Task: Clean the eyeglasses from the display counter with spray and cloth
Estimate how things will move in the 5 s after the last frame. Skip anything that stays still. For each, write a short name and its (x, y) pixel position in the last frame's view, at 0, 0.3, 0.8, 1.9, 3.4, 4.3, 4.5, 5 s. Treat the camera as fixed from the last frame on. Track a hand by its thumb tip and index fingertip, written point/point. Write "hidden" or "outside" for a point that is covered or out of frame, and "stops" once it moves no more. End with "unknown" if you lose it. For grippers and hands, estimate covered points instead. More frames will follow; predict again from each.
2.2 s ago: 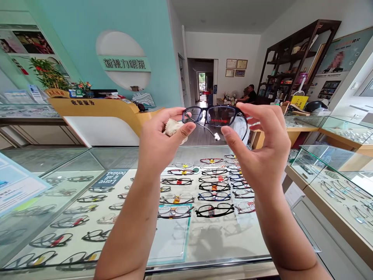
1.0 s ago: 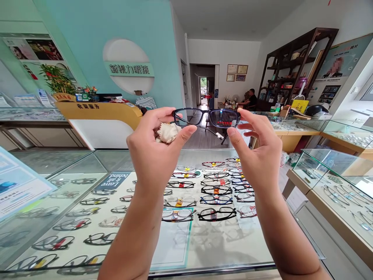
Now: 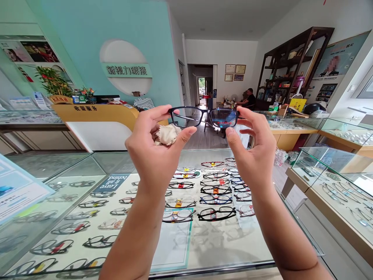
dark blue rectangular eyeglasses: (204, 117) (207, 117) (203, 116) (200, 113) (210, 123) (213, 122) (213, 118) (209, 128)
beige cleaning cloth: (167, 135) (173, 132) (171, 135) (173, 135) (178, 140) (179, 137) (188, 147) (196, 158)
left hand: (198, 127)/(173, 108) (198, 126)/(179, 107) (199, 124)/(171, 105) (193, 122)/(170, 110) (210, 138)/(176, 116) (204, 133)/(182, 113) (192, 122)/(196, 122) (202, 129)/(205, 139)
right hand: (230, 132)/(233, 106) (229, 132)/(235, 104) (230, 132)/(233, 105) (234, 126)/(232, 116) (249, 113)/(234, 118) (252, 112)/(230, 119) (229, 124)/(219, 120) (210, 142)/(208, 139)

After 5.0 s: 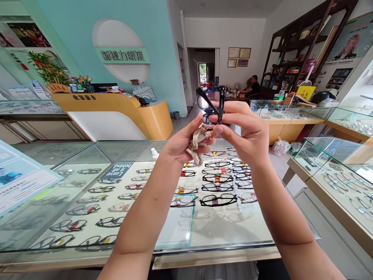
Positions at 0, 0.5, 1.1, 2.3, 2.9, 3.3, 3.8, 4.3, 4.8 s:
dark blue rectangular eyeglasses: (212, 104) (162, 158) (167, 184) (173, 183) stops
thin black eyeglasses with red tag: (186, 173) (186, 173) (186, 173) (179, 169) (179, 145) (208, 127) (224, 140) (218, 147) (213, 151)
beige cleaning cloth: (197, 145) (155, 145) hidden (165, 168) (152, 158) (191, 148) (203, 161) (201, 158) (202, 158)
left hand: (203, 113)/(206, 125) (164, 134)/(161, 143) (174, 169)/(164, 170) (172, 173)/(170, 171) (169, 158)/(164, 157) (205, 142)/(199, 144) (219, 156)/(211, 159) (215, 154)/(210, 158) (215, 155)/(210, 154)
right hand: (212, 126)/(211, 124) (187, 160)/(187, 159) (182, 181)/(184, 182) (178, 176)/(185, 179) (209, 142)/(218, 157) (222, 142)/(229, 156) (224, 144)/(224, 149) (220, 150)/(220, 155) (214, 155)/(216, 159)

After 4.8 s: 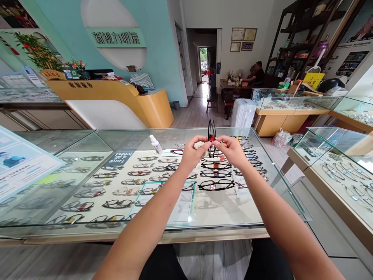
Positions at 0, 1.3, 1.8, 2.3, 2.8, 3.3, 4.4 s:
right hand: (212, 141)/(214, 147) (217, 141)/(216, 144) (213, 143)/(214, 146) (228, 136)/(228, 138) (232, 134)/(230, 136) (230, 134)/(230, 133) (216, 140)/(225, 133)

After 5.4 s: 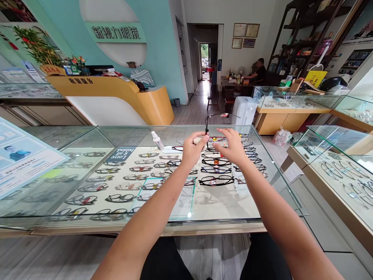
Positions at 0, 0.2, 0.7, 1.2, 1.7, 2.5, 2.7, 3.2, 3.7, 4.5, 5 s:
thin black eyeglasses with red tag: (208, 128) (212, 132) (217, 133) (220, 132) (221, 130) (222, 131) (221, 131) (219, 133) (217, 134) (218, 133) (220, 132)
beige cleaning cloth: (197, 140) (201, 142) (191, 137) (169, 144) (172, 142) (194, 149) (195, 151) (195, 153) (193, 152) (179, 144) (172, 140)
small white spray bottle: (158, 140) (158, 140) (158, 140) (155, 137) (160, 129) (193, 135) (194, 136) (193, 138) (193, 137) (200, 140) (168, 129)
left hand: (210, 135)/(208, 135) (213, 138)/(211, 137) (197, 127)/(191, 124) (163, 132)/(154, 136) (171, 127)/(166, 128) (199, 128)/(198, 133) (200, 131)/(196, 132) (199, 136)/(195, 138) (180, 123)/(197, 140) (202, 134)/(203, 147) (167, 118)/(175, 129)
right hand: (214, 144)/(216, 131) (208, 147)/(208, 138) (211, 142)/(211, 136) (213, 140)/(214, 132) (216, 137)/(214, 132) (219, 134)/(213, 135) (218, 134)/(213, 135) (216, 136)/(210, 137) (214, 137)/(208, 140) (215, 137)/(208, 139) (220, 134)/(212, 135)

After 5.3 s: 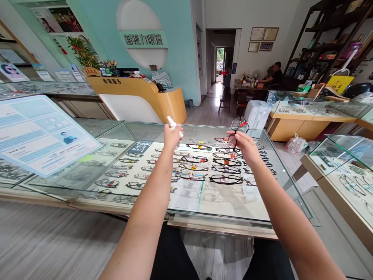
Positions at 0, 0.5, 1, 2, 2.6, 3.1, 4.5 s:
thin black eyeglasses with red tag: (234, 133) (233, 134) (234, 134) (228, 139) (235, 139) (234, 140) (234, 134)
beige cleaning cloth: (178, 142) (178, 138) (178, 134) (213, 147) (220, 151) (220, 157) (216, 144)
small white spray bottle: (174, 126) (176, 135) (177, 135) stops
left hand: (180, 126)/(176, 126) (181, 137)/(178, 137) (176, 123)/(176, 121) (211, 133)/(215, 140) (215, 143)/(217, 139) (216, 147)/(223, 149) (214, 139)/(210, 136)
right hand: (234, 135)/(227, 135) (233, 136)/(226, 136) (234, 135)/(227, 135) (228, 139)/(220, 143) (236, 137)/(229, 145) (236, 140)/(229, 149) (234, 133)/(226, 136)

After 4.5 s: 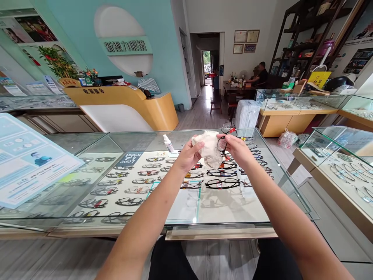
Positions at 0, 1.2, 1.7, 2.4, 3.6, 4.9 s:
thin black eyeglasses with red tag: (225, 136) (218, 140) (218, 139) (219, 140) (217, 141) (208, 143)
beige cleaning cloth: (209, 149) (212, 156) (214, 156) (218, 158) (215, 161) (206, 144)
left hand: (206, 143)/(201, 141) (219, 149)/(212, 156) (219, 154)/(219, 145) (220, 151)/(220, 148) (215, 146)/(217, 151) (197, 135)/(204, 143)
right hand: (225, 135)/(218, 139) (216, 143)/(215, 152) (218, 143)/(211, 151) (217, 141)/(207, 145) (217, 140)/(206, 144) (209, 150)/(204, 158)

